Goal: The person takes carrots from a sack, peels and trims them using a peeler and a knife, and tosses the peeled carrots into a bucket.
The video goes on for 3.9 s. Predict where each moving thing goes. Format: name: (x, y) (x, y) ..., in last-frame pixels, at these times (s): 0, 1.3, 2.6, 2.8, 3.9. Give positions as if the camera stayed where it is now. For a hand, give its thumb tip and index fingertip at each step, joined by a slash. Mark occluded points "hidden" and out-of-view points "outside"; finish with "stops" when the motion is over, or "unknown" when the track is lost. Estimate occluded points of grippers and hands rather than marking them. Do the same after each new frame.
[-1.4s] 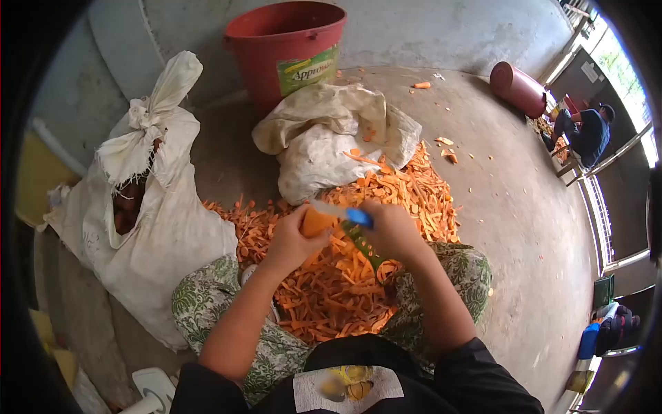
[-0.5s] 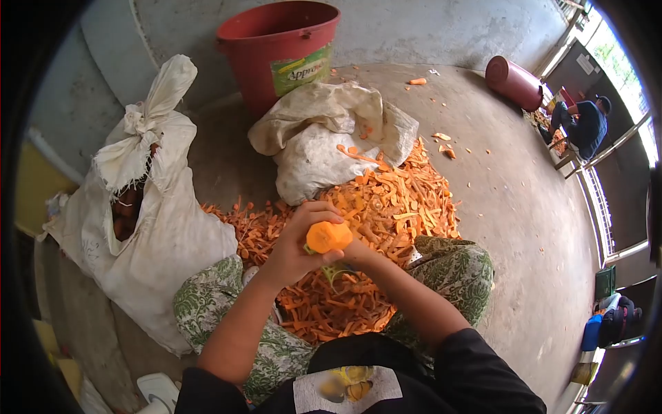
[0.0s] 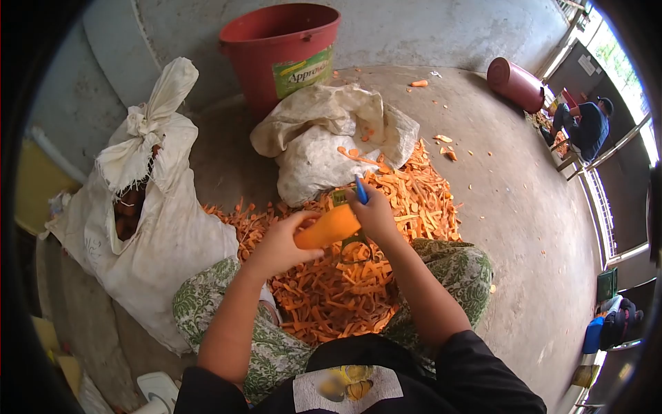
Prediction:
short thick peeled carrot: (327, 228) (310, 217) (268, 246) (236, 33) hidden
blue-handled knife: (359, 186) (333, 225) (359, 204) (369, 204) (380, 187)
green peeler with grater holes: (349, 217) (352, 256) (377, 245) (386, 245) (370, 219)
left hand: (320, 254)/(318, 221) (316, 231)/(308, 204) (251, 257)/(258, 234) (235, 54)/(228, 18) (136, 218)/(135, 218)
right hand: (346, 196)/(348, 199) (351, 234)/(354, 233) (377, 220)/(383, 223) (380, 219)/(388, 221) (373, 197)/(383, 197)

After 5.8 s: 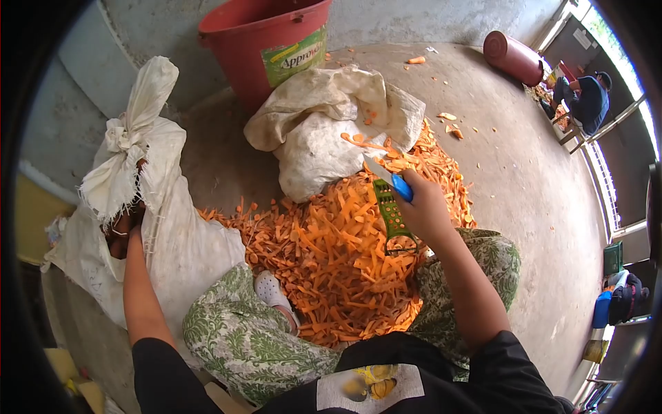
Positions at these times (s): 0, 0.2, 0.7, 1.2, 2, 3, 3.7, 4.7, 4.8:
long tapered carrot: hidden hidden hidden hidden (117, 220) (322, 214) (326, 236) (323, 243) (322, 241)
blue-handled knife: (393, 179) (393, 179) (392, 179) (392, 181) (409, 176) (396, 198) (354, 212) (413, 157) (426, 152)
green peeler with grater holes: (392, 215) (394, 216) (392, 215) (394, 218) (406, 216) (380, 268) (380, 252) (415, 205) (413, 198)
left hand: (145, 202)/(148, 206) (146, 201)/(148, 205) (128, 214)/(130, 218) (128, 212)/(129, 215) (106, 217)/(106, 223) (273, 184)/(301, 191) (319, 214)/(343, 225) (322, 225)/(335, 229) (324, 223)/(332, 224)
right hand: (395, 193)/(404, 187) (396, 193)/(405, 187) (394, 193)/(401, 186) (396, 196)/(404, 188) (410, 192)/(418, 185) (371, 227)/(357, 234) (376, 229)/(385, 222) (421, 178)/(424, 179) (420, 165)/(422, 172)

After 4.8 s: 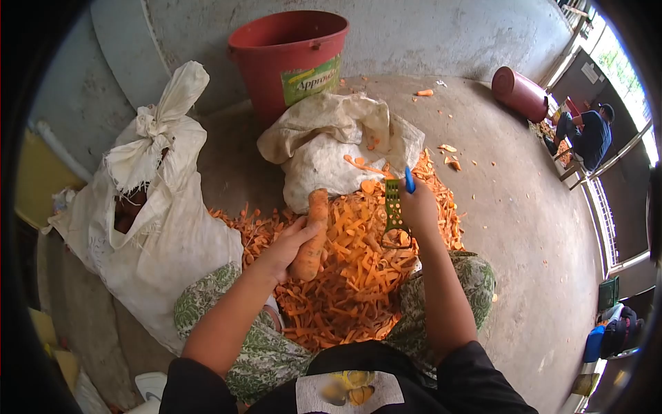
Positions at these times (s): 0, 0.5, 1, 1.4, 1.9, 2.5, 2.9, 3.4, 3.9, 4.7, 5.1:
long tapered carrot: (311, 236) (333, 253) (333, 249) (333, 248) (319, 226) (313, 227) (335, 253) (335, 248) (341, 254) (335, 250) (336, 254)
blue-handled knife: (408, 173) (385, 180) (374, 188) (361, 190) (384, 187) (413, 176) (371, 184) (376, 185) (438, 161) (419, 162) (358, 188)
green peeler with grater holes: (394, 211) (352, 218) (339, 227) (336, 231) (346, 215) (376, 198) (340, 225) (344, 221) (401, 178) (380, 186) (334, 229)
left hand: (315, 220)/(322, 224) (326, 230)/(344, 240) (332, 228)/(348, 232) (330, 227)/(345, 229) (305, 210)/(326, 210) (301, 207)/(319, 212) (330, 227)/(347, 230) (330, 225)/(347, 226) (339, 236)/(355, 252) (333, 230)/(349, 249) (336, 227)/(352, 237)
right hand: (401, 183)/(404, 190) (367, 186)/(361, 204) (355, 192)/(353, 205) (349, 197)/(351, 209) (367, 189)/(362, 207) (399, 175)/(389, 185) (354, 191)/(353, 205) (361, 189)/(360, 205) (423, 162)/(414, 171) (401, 163)/(393, 174) (346, 195)/(350, 204)

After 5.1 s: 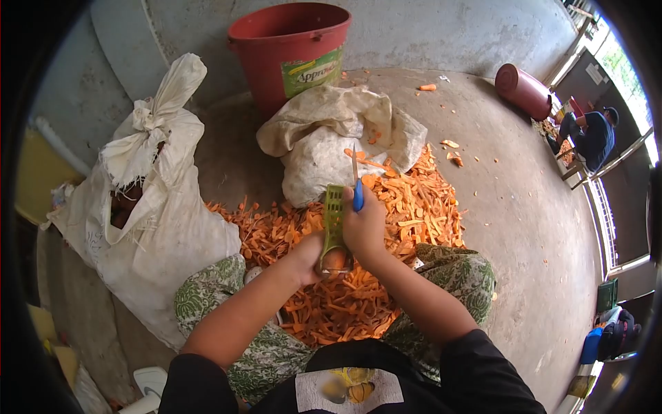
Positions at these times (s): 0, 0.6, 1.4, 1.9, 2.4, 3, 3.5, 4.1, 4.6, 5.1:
long tapered carrot: (334, 252) (334, 253) (337, 256) (347, 247) (327, 243) (350, 254) (326, 248) (347, 251) (328, 249) (334, 250)
blue-handled knife: (358, 183) (374, 177) (359, 186) (423, 149) (392, 168) (404, 159) (381, 172) (416, 156) (374, 178) (362, 180)
green peeler with grater holes: (333, 226) (339, 212) (336, 225) (390, 174) (351, 203) (378, 184) (341, 205) (386, 180) (336, 213) (337, 217)
left hand: (335, 223)/(351, 235) (335, 223)/(352, 234) (334, 227)/(349, 234) (336, 230)/(354, 246) (324, 221)/(341, 232) (340, 236)/(354, 248) (327, 218)/(343, 229) (338, 237)/(355, 252) (325, 219)/(343, 231) (328, 221)/(348, 231)
right hand: (345, 190)/(350, 200) (356, 179)/(356, 193) (347, 193)/(354, 198) (412, 153)/(416, 161) (369, 170)/(363, 186) (397, 164)/(397, 169) (361, 173)/(358, 186) (406, 162)/(410, 166) (355, 177)/(353, 192) (354, 189)/(357, 191)

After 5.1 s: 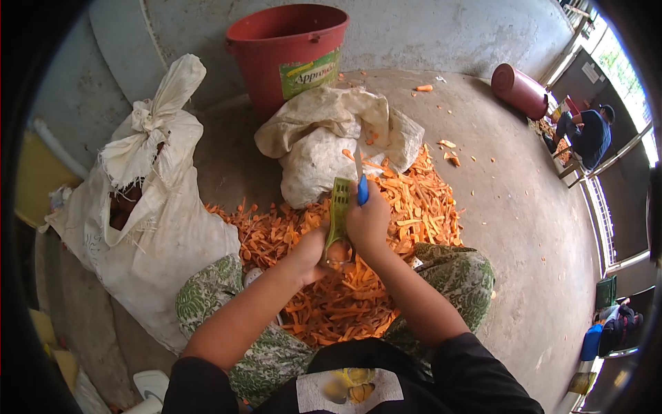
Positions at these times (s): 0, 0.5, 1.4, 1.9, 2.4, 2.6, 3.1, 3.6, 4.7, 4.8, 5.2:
long tapered carrot: (335, 248) (336, 242) (338, 249) (340, 244) (328, 226) (330, 230) (337, 245) (338, 249) (353, 252) (344, 244) (340, 252)
blue-handled knife: (362, 179) (446, 151) (364, 178) (442, 149) (428, 153) (420, 152) (378, 173) (370, 179) (446, 153) (441, 150) (367, 185)
green peeler with grater holes: (338, 216) (399, 177) (339, 215) (396, 172) (385, 183) (375, 187) (341, 215) (342, 219) (409, 169) (396, 173) (342, 219)
left hand: (329, 220)/(348, 230) (326, 227)/(345, 241) (331, 219)/(353, 227) (330, 227)/(346, 243) (336, 222)/(335, 218) (327, 212)/(340, 221) (333, 214)/(352, 223) (336, 216)/(354, 224) (348, 237)/(362, 254) (339, 228)/(357, 245) (338, 221)/(354, 230)
right hand: (354, 188)/(357, 190) (426, 152)/(420, 164) (356, 185)/(360, 190) (422, 151)/(416, 164) (411, 151)/(409, 166) (398, 155)/(393, 170) (358, 178)/(357, 193) (356, 184)/(359, 196) (428, 151)/(422, 160) (422, 150)/(414, 160) (356, 188)/(361, 198)

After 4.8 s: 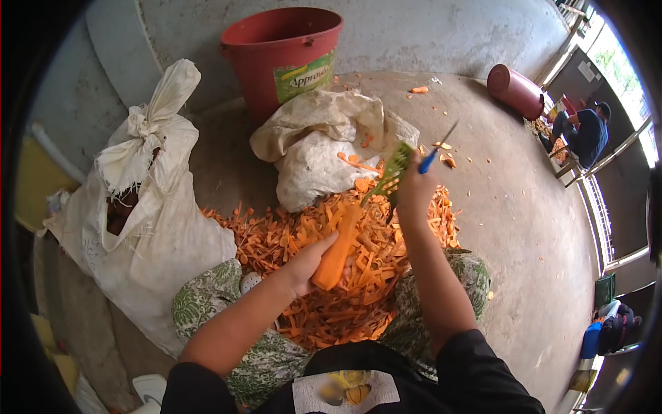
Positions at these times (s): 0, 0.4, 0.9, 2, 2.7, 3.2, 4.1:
long tapered carrot: (337, 248) (334, 256) (339, 246) (325, 236) (345, 208) (303, 203) (305, 227)
blue-handled knife: (434, 152) (359, 189) (413, 156) (340, 210) (383, 166) (354, 175) (337, 198)
green peeler with grater holes: (389, 176) (334, 224) (394, 188) hidden (355, 206) (351, 219) (354, 240)
left hand: (333, 232)/(350, 249) (331, 225)/(347, 234) (342, 244)/(344, 244) (336, 254)/(338, 230) (336, 237)/(333, 208) (317, 217)/(311, 197) (318, 237)/(317, 228)
right hand: (415, 153)/(407, 163) (348, 192)/(353, 202) (401, 161)/(403, 165) (347, 224)/(352, 226) (362, 176)/(358, 178) (352, 192)/(358, 192) (356, 215)/(360, 212)

